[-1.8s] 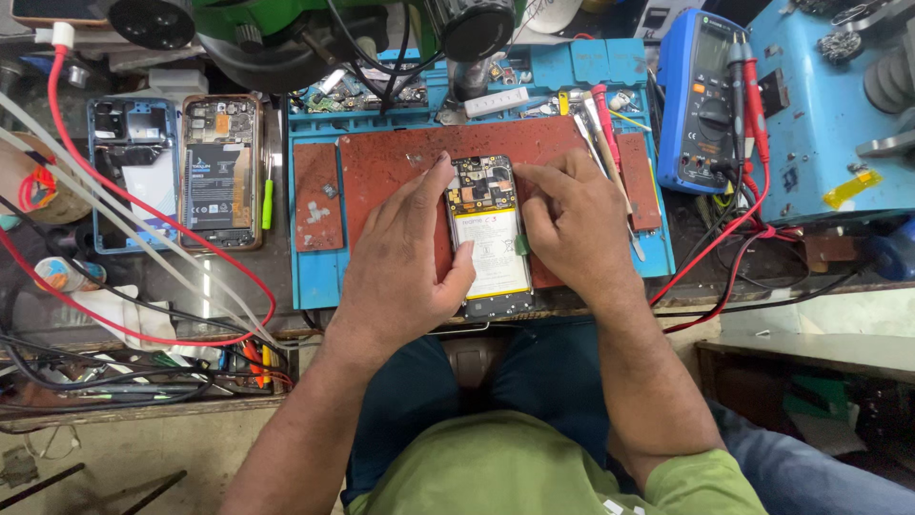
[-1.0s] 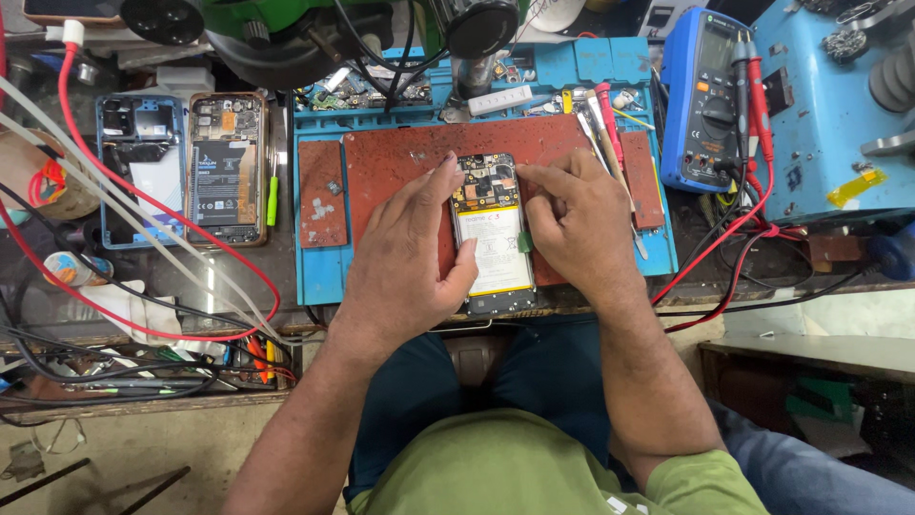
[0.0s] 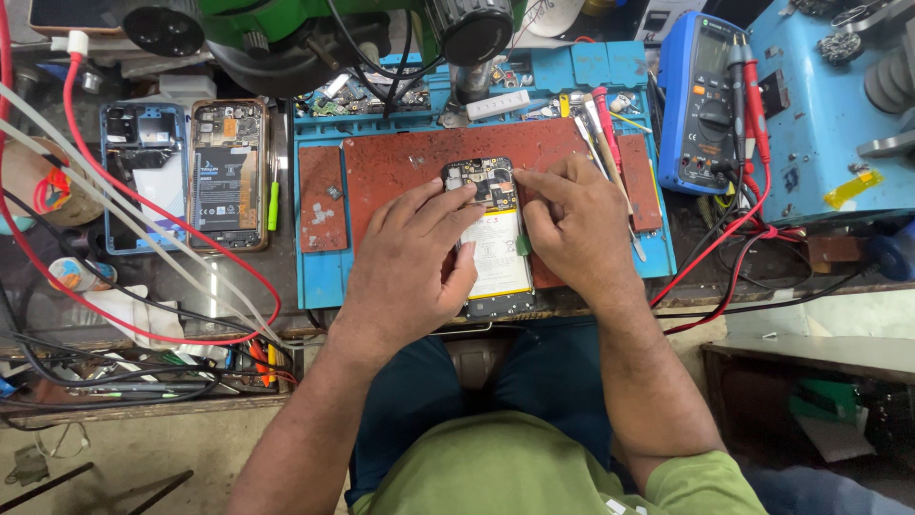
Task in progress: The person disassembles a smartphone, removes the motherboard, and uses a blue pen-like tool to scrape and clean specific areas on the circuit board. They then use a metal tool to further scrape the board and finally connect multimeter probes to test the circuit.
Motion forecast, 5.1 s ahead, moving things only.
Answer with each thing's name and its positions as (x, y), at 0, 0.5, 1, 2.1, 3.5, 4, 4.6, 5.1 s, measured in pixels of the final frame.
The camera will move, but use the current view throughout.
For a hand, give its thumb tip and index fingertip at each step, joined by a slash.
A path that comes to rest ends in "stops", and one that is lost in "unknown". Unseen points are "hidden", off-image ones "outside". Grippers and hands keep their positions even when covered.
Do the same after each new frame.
opened smartphone with white battery: (492, 239) (493, 239) (493, 242) (470, 234) (482, 239) (496, 251) (498, 256) (496, 260)
phone motherboard: (486, 186) (486, 186) (486, 186) (461, 170) (477, 180) (495, 200) (500, 198) (495, 188)
left hand: (469, 249)/(476, 207) (468, 249)/(475, 208) (469, 249)/(474, 209) (452, 242)/(424, 163) (482, 253)/(437, 148) (489, 271)/(450, 172) (491, 276)/(489, 192) (493, 277)/(487, 187)
right hand: (538, 200)/(520, 174) (532, 199)/(519, 176) (519, 217)/(517, 185) (513, 295)/(494, 262) (554, 322)/(518, 299) (517, 234)/(541, 191) (510, 246)/(513, 207) (507, 231)/(499, 203)

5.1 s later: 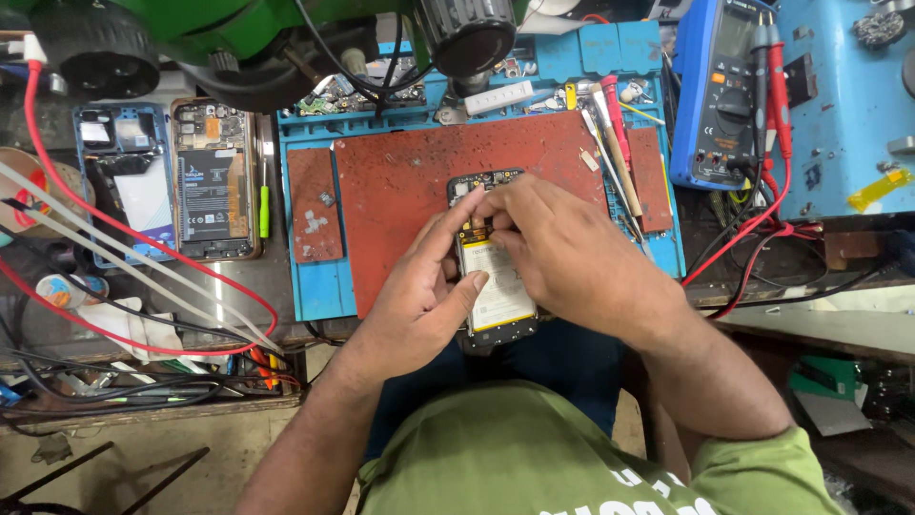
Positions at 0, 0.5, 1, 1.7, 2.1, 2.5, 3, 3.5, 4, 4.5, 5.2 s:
opened smartphone with white battery: (489, 266) (481, 265) (476, 264) (480, 264) (487, 251) (481, 245) (473, 236) (487, 264) (481, 281) stops
phone motherboard: (488, 190) (487, 197) (478, 186) (483, 199) (484, 201) (489, 193) (499, 179) (486, 207) (476, 225) (481, 228) (486, 232)
metal pry tool: (615, 179) (615, 179) (615, 179) (615, 179) (615, 179) (615, 179) (615, 179) (618, 163) (642, 213) (671, 207) (649, 240)
left hand: (486, 281)/(479, 189) (479, 282)/(474, 190) (478, 283)/(471, 190) (478, 283)/(473, 192) (477, 269)/(454, 178) (505, 272)/(530, 201) (483, 246)/(434, 122) (484, 254)/(440, 165) (475, 235)/(451, 196) (506, 267)/(456, 200) (510, 271)/(457, 206)
right hand: (500, 236)/(492, 208) (485, 251)/(493, 215) (484, 244)/(482, 198) (488, 253)/(479, 216) (509, 258)/(496, 233) (653, 204)/(545, 181) (591, 208)/(594, 173) (619, 207)/(634, 195) (671, 161)/(674, 169) (596, 211)/(633, 191) (564, 225)/(602, 214)

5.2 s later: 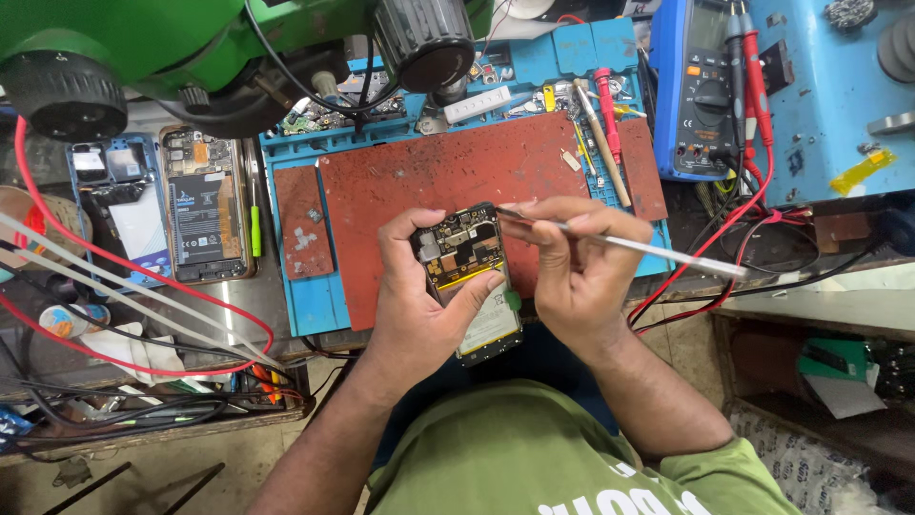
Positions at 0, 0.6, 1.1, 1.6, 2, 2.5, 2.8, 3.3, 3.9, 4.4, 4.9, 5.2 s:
opened smartphone with white battery: (470, 283) (472, 292) (472, 299) (469, 298) (465, 295) (396, 260) (371, 219) (406, 206) (387, 204) (368, 217) (371, 195) (351, 193)
phone motherboard: (460, 242) (473, 244) (480, 252) (476, 253) (468, 244) (518, 201) (492, 228) (492, 228) (492, 228) (454, 233) (455, 237) (444, 240)
metal pry tool: (618, 240) (621, 166) (578, 152) (609, 145) (527, 189) (536, 263) (541, 304) (531, 325) (564, 171) stops
left hand: (494, 277)/(437, 216) (499, 284)/(446, 174) (498, 295)/(467, 183) (494, 290)/(471, 219) (496, 285)/(454, 184) (418, 253)/(362, 157) (394, 212)/(350, 110) (425, 230)/(412, 182) (437, 260)/(400, 183) (388, 248)/(365, 163) (386, 231)/(356, 158) (380, 231)/(337, 171)
right hand: (543, 229)/(579, 216) (560, 194)/(578, 170) (546, 185)/(548, 154) (569, 185)/(575, 163) (500, 242)/(508, 229) (539, 207)/(553, 200) (509, 278)/(522, 261) (512, 300)/(515, 275) (517, 254)/(518, 197) (489, 245)/(488, 207) (493, 250)/(492, 216) (487, 248)/(489, 219)

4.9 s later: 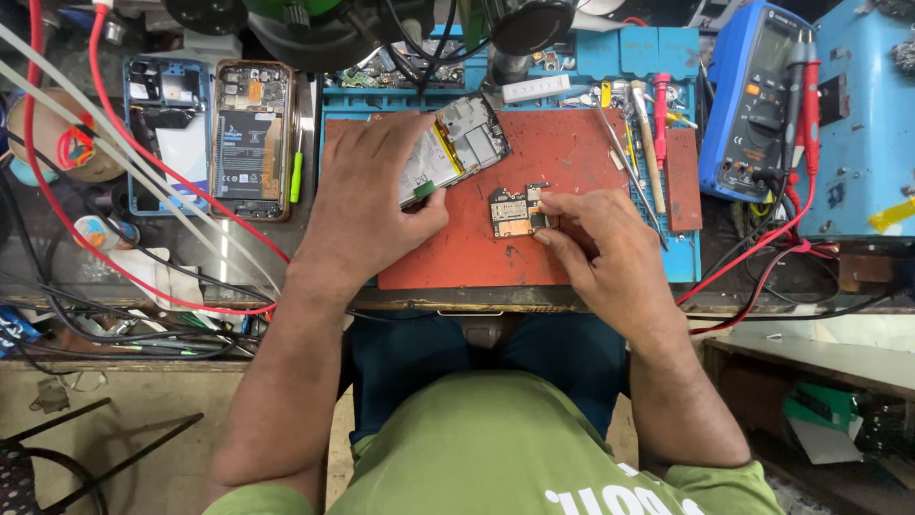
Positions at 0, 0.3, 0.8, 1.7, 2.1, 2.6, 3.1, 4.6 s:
opened smartphone with white battery: (429, 157) (411, 153) (391, 152) stops
phone motherboard: (519, 210) (501, 213) (483, 227) (488, 209) stops
small wooden drawer with metal handle: (472, 308) (472, 308) (472, 308) (472, 308) (468, 307) (463, 371) (463, 382) (514, 318)
wide wooden drawer full of tools: (129, 335) (129, 335) (129, 335) (125, 331) (147, 328) stops
left hand: (437, 197)/(426, 117) (434, 195)/(410, 124) (316, 369)/(309, 391) (233, 366)/(237, 384) (379, 367)/(369, 365) (376, 356)/(391, 348) (262, 370)/(225, 382) (240, 440)/(179, 446)
right hand: (541, 235)/(548, 200) (534, 233)/(543, 203) (532, 233)/(540, 206) (500, 327)/(500, 311) (464, 369)/(469, 323) (503, 391)/(506, 367) (507, 403)/(510, 376) (204, 313)/(199, 274)

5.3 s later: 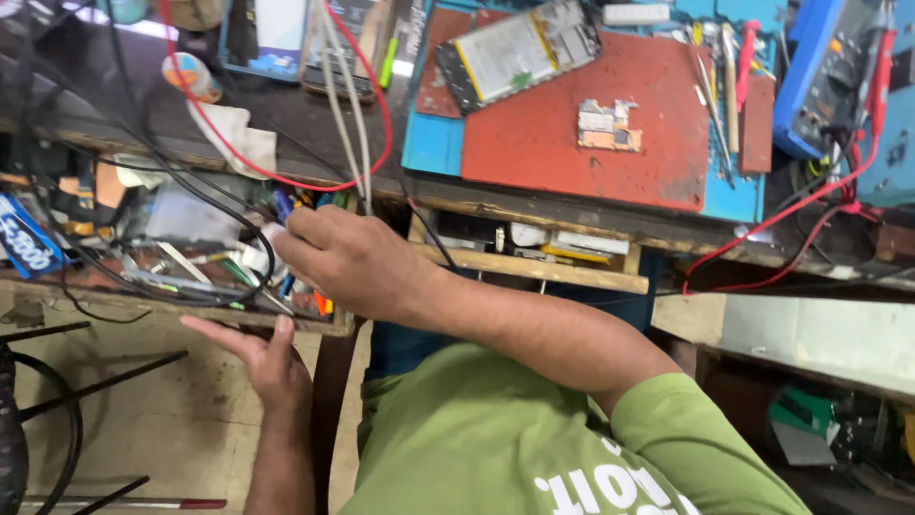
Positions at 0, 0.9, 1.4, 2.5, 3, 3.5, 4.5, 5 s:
opened smartphone with white battery: (518, 54) (518, 54) (518, 54) (518, 54) (518, 54) (518, 54) (540, 64) (523, 58)
blue pen-like grinding tool: (282, 205) (615, 264) (656, 189) (675, 143) (673, 146) (673, 146) (758, 178) (721, 200)
wide wooden drawer full of tools: (164, 243) (268, 214) stops
left hand: (289, 321)/(191, 306) (499, 267)/(489, 209) (646, 165)/(666, 128) (627, 137)/(634, 103) (624, 138)/(629, 102) (624, 137)/(628, 103) (548, 102)/(544, 40) (611, 167)/(635, 98)
right hand: (289, 267)/(285, 246) (663, 289)/(667, 280) (662, 226)/(648, 188) (670, 157)/(670, 139) (669, 160)/(670, 141) (668, 162)/(668, 144) (773, 170)/(739, 151) (698, 183)/(687, 166)

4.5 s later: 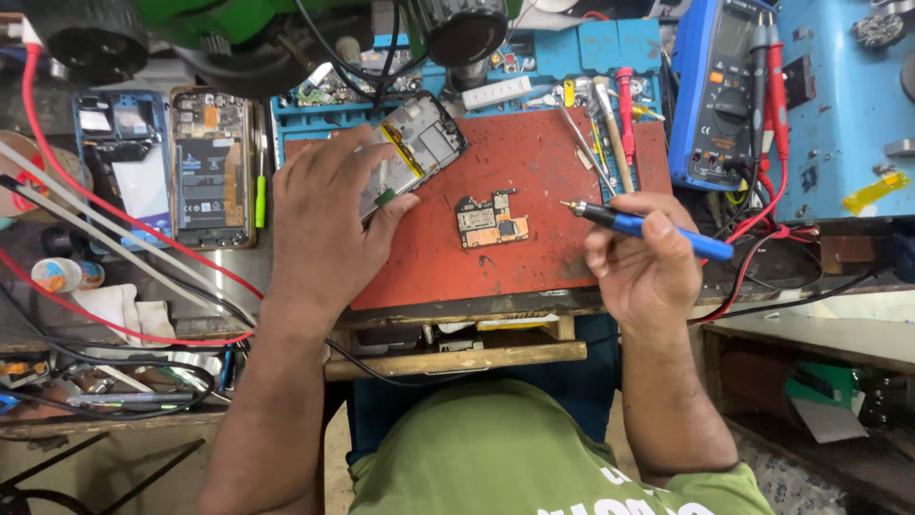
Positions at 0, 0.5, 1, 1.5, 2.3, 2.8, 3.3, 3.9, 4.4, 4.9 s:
opened smartphone with white battery: (392, 167) (369, 170) stops
blue pen-like grinding tool: (650, 230) (614, 265) (589, 283) (575, 289) (563, 294) stops
left hand: (411, 202)/(385, 148) (487, 260)/(487, 192) (474, 251)/(479, 180) (483, 263)/(482, 184) stops
right hand: (661, 222)/(628, 202) (585, 253)/(575, 231) (554, 267)/(552, 243) (540, 268)/(540, 245) (524, 276)/(528, 249) stops

